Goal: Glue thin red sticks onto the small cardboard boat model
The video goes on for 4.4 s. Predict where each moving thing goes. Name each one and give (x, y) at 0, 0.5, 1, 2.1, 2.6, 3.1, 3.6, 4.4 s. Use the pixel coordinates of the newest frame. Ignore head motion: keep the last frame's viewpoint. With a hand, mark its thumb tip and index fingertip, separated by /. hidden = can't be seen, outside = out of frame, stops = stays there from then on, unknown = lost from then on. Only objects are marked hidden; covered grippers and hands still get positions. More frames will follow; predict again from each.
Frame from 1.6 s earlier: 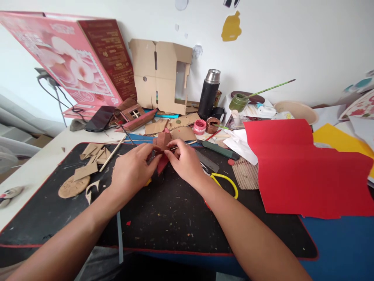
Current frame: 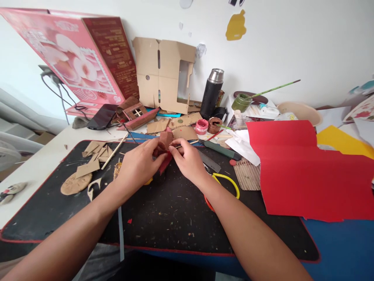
thin wooden pick: (177, 148) (178, 147) (179, 147) (178, 146) (179, 147) (181, 146) (185, 140) (184, 144)
left hand: (164, 154)/(162, 151) (165, 149)/(162, 150) (164, 149)/(163, 150) (140, 181)/(154, 174) (134, 171)/(149, 164) (134, 166)/(140, 155) (124, 130)/(131, 123) (101, 132)/(109, 129)
right hand: (169, 147)/(170, 147) (171, 146)/(171, 147) (179, 144)/(177, 146) (184, 143)/(184, 148) (186, 142)/(185, 147) (191, 141)/(189, 145) (193, 148)/(189, 150) (199, 138)/(194, 141)

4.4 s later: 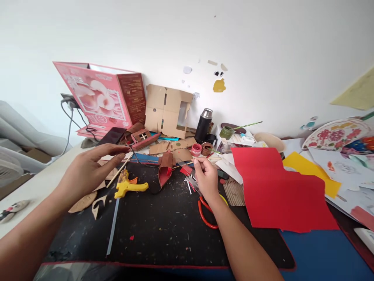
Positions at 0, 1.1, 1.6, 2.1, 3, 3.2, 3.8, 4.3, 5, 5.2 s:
left hand: (125, 154)/(128, 151) (162, 187)/(162, 185) (127, 164)/(126, 160) (96, 177)/(102, 170) (176, 189)/(181, 188) (182, 182)/(181, 183) (184, 178)/(183, 181) stops

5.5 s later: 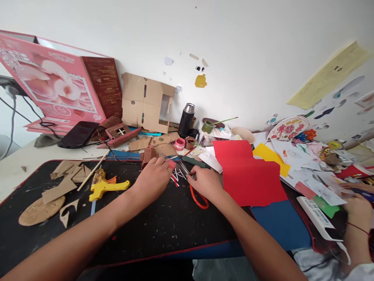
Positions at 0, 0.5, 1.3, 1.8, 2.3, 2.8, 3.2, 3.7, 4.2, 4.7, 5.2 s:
thin red stick: hidden hidden (158, 184) (156, 183) (154, 181) (152, 176) (152, 168) stops
left hand: (167, 173)/(166, 174) (156, 183)/(155, 186) (153, 188)/(153, 191) (152, 189)/(152, 191) (152, 185)/(149, 193) (150, 183)/(148, 189) (141, 179)/(141, 184) (138, 180)/(139, 185) (139, 184)/(140, 187) stops
right hand: (188, 175)/(192, 175) (171, 180)/(171, 177) (162, 176)/(163, 180) (160, 177)/(162, 181) (157, 176)/(160, 180) (156, 169)/(159, 173) (155, 165)/(155, 169) (153, 162)/(154, 165) stops

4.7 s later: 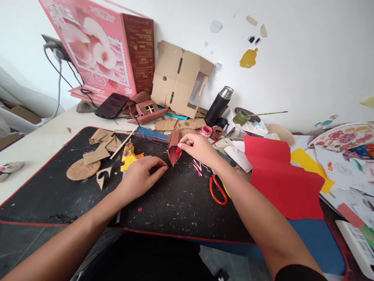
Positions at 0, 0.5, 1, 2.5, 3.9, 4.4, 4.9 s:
thin red stick: (177, 150) (177, 150) (177, 149) (179, 150) (182, 143) (182, 147) (120, 128)
left hand: (166, 167)/(165, 169) (166, 167)/(166, 170) (167, 167)/(167, 170) (177, 146)/(174, 146) (184, 143)/(180, 148) (184, 148)/(179, 153) (124, 130)/(121, 135)
right hand: (179, 145)/(181, 147) (179, 144)/(181, 147) (179, 144)/(181, 147) (178, 143)/(180, 147) (182, 138)/(185, 143) (184, 144)/(185, 148) (156, 189)/(157, 188)

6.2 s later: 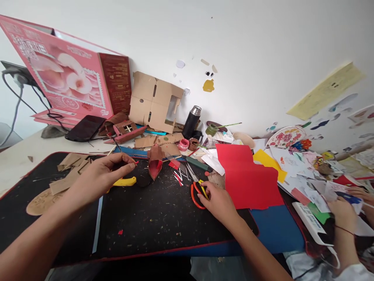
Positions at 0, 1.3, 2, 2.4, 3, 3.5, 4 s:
scissors with red and yellow handles: (196, 186) (187, 185) (175, 178) (174, 180) (176, 181) (180, 182) (178, 185)
thin red stick: hidden (180, 167) (153, 150) (154, 152) (155, 153) (162, 157) hidden
right hand: (201, 194)/(200, 185) (178, 191)/(168, 181) (175, 180)/(156, 173) (174, 186)/(155, 175) (176, 192)/(155, 175) (170, 180)/(162, 181) (164, 182)/(161, 183)

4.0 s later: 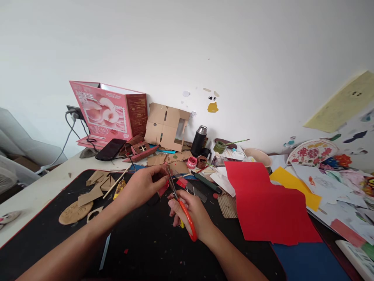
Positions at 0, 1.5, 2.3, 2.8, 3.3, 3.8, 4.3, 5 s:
scissors with red and yellow handles: (179, 203) (178, 204) (208, 204) (209, 206) (217, 209) stops
thin red stick: hidden hidden (172, 179) (171, 182) (173, 185) (174, 190) (173, 189) (169, 194)
left hand: (170, 177)/(168, 182) (166, 179)/(164, 183) (174, 180)/(174, 181) (173, 185)/(168, 187) (175, 188)/(171, 190) (175, 192)/(173, 193) (172, 192)/(169, 192) (172, 189)/(168, 203)
right hand: (168, 200)/(167, 201) (163, 200)/(168, 207) (201, 204)/(205, 206) (212, 209)/(209, 202) (184, 192)/(182, 191) (176, 186)/(176, 190) (179, 184)/(179, 190) (173, 189)/(172, 193)

